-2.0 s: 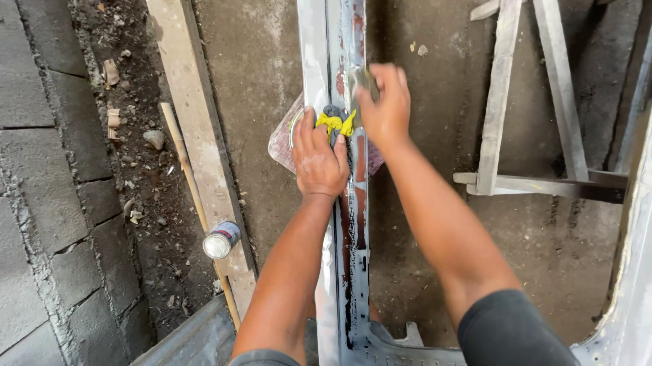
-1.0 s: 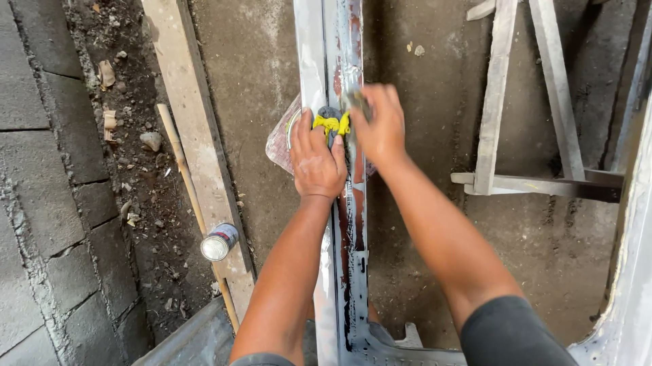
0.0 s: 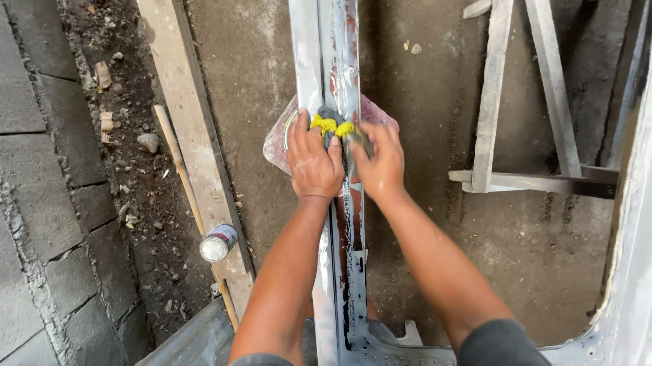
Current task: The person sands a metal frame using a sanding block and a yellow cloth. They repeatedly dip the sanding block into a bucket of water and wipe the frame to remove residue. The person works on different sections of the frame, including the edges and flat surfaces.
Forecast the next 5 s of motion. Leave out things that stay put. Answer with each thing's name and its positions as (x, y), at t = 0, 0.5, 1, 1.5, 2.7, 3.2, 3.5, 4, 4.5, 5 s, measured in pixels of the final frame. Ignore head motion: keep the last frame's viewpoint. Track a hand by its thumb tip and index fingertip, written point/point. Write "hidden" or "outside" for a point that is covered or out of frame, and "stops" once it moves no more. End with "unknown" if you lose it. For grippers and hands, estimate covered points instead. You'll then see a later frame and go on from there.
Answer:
small gray sandpaper block: (360, 142) (359, 173) (360, 188) (361, 177) (359, 195) (365, 265) (364, 280) stops
yellow and gray cloth: (330, 125) (331, 127) (329, 126) (330, 126) (329, 123) (355, 221) (357, 217) (349, 81) (348, 215) (338, 97)
left hand: (336, 139)/(320, 127) (335, 141)/(320, 130) (334, 138)/(319, 128) (334, 141)/(318, 129) (338, 140)/(319, 125) (353, 246)/(358, 223) (357, 232)/(359, 209) (354, 104)/(347, 68) (353, 233)/(342, 203) (345, 118)/(328, 82)
right hand: (354, 145)/(363, 127) (354, 176)/(361, 158) (357, 190)/(365, 171) (354, 184)/(363, 166) (354, 198)/(363, 185) (360, 267)/(369, 254) (360, 282)/(370, 270) stops

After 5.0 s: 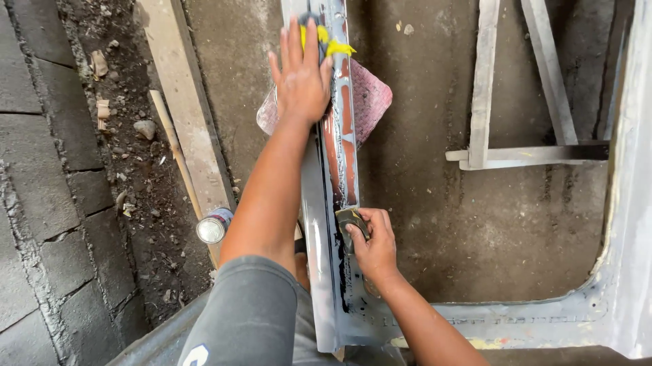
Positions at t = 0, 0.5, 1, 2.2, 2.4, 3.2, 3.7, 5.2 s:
small gray sandpaper block: (351, 223) (354, 234) (358, 271) outside outside outside outside outside
yellow and gray cloth: (320, 38) (324, 207) (327, 297) outside outside outside outside outside
left hand: (328, 60)/(309, 21) (333, 220)/(310, 193) (330, 311)/(319, 282) outside outside outside outside outside
right hand: (349, 224)/(357, 211) (349, 239)/(359, 222) (356, 278)/(363, 263) outside outside outside outside outside

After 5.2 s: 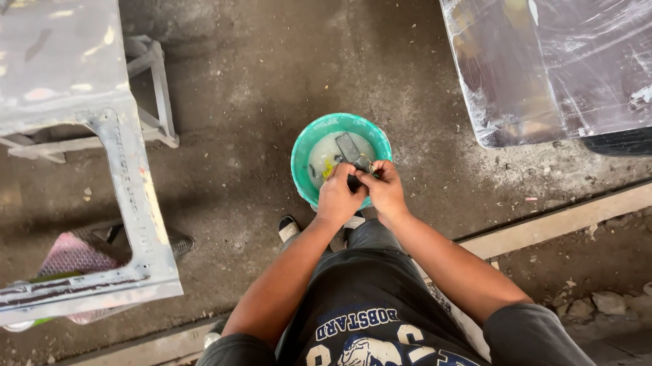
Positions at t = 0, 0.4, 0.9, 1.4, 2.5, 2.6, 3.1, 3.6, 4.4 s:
small gray sandpaper block: (360, 173) (319, 167) (298, 177) (299, 169) (319, 169) (313, 169) (308, 173) (320, 136) (112, 159)
yellow and gray cloth: (330, 168) (330, 168) (328, 172) (326, 164) (332, 157) (329, 153) (343, 164) (321, 136) (48, 155)
left hand: (364, 184)/(354, 170) (328, 173)/(324, 176) (301, 184)/(302, 184) (304, 171)/(303, 174) (324, 166)/(322, 169) (316, 170)/(314, 174) (308, 173)/(306, 177) (323, 140)/(327, 140) (118, 159)/(123, 155)
right hand: (361, 173)/(371, 170) (365, 173)/(368, 168) (332, 186)/(333, 168) (337, 177)/(336, 170) (353, 141)/(352, 139) (352, 144)/(349, 143) (350, 163)/(354, 161) (340, 132)/(349, 120) (94, 146)/(95, 140)

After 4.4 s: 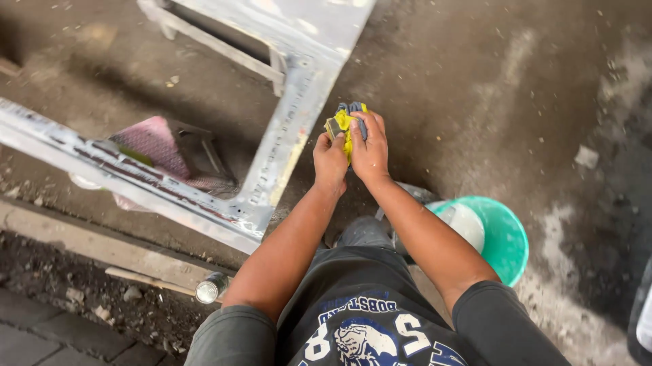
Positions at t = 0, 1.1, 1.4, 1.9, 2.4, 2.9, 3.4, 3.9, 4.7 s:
small gray sandpaper block: (333, 129) (295, 80) (286, 71) (278, 58) (255, 19) (275, 21) (264, 14) (247, 7) outside
yellow and gray cloth: (349, 122) (293, 45) (291, 41) (232, 14) outside outside outside outside outside
left hand: (341, 134)/(343, 132) (296, 78)/(295, 82) (289, 71)/(289, 75) (280, 57)/(279, 62) (259, 16)/(250, 20) (290, 18)/(274, 22) (280, 14)/(263, 16) (262, 8)/(246, 10) outside/(225, 0)
right hand: (354, 121)/(354, 115) (308, 47)/(291, 41) (313, 48)/(298, 47) (231, 9)/(219, 4) outside outside outside outside outside

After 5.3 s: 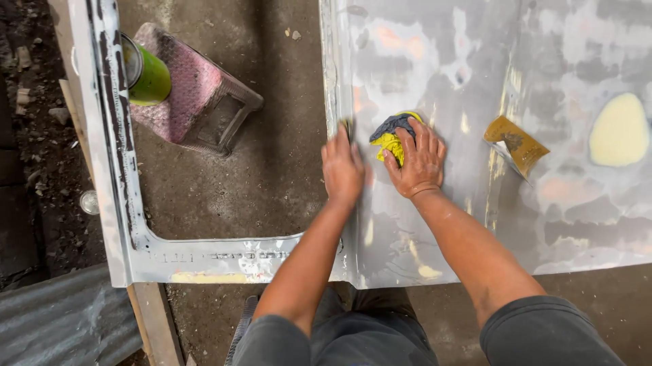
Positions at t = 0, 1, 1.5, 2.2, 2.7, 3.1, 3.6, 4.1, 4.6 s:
small gray sandpaper block: (345, 129) (346, 160) (347, 178) (346, 173) (348, 201) (347, 138) (347, 183) (350, 205) (347, 235)
yellow and gray cloth: (394, 136) (394, 135) (394, 134) (394, 135) (394, 137) (393, 138) (365, 130) (391, 146) (389, 149)
left hand: (355, 147)/(341, 124) (353, 179)/(344, 160) (354, 202)/(347, 180) (353, 195)/(345, 174) (355, 223)/(347, 202) (353, 163)/(345, 139) (357, 207)/(346, 186) (357, 227)/(348, 206) (356, 259)/(347, 237)
right hand: (387, 153)/(398, 129) (386, 153)/(397, 129) (386, 152)/(399, 121) (385, 153)/(398, 122) (385, 154)/(398, 124) (385, 155)/(398, 124) (362, 148)/(363, 121) (387, 161)/(398, 134) (383, 162)/(392, 137)

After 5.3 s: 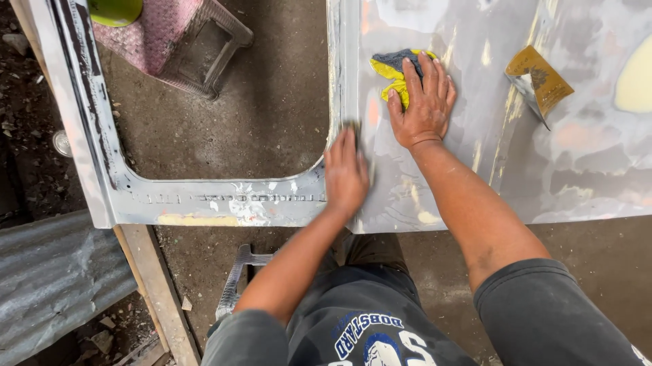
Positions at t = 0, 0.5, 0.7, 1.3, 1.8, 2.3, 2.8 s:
small gray sandpaper block: (349, 129) (350, 178) (350, 105) (350, 94) (350, 87) (351, 109) (351, 140)
left hand: (360, 155)/(349, 130) (356, 204)/(347, 180) (359, 138)/(348, 113) (358, 129)/(348, 103) (358, 116)/(348, 88) (359, 138)/(348, 112) (357, 165)/(348, 139)

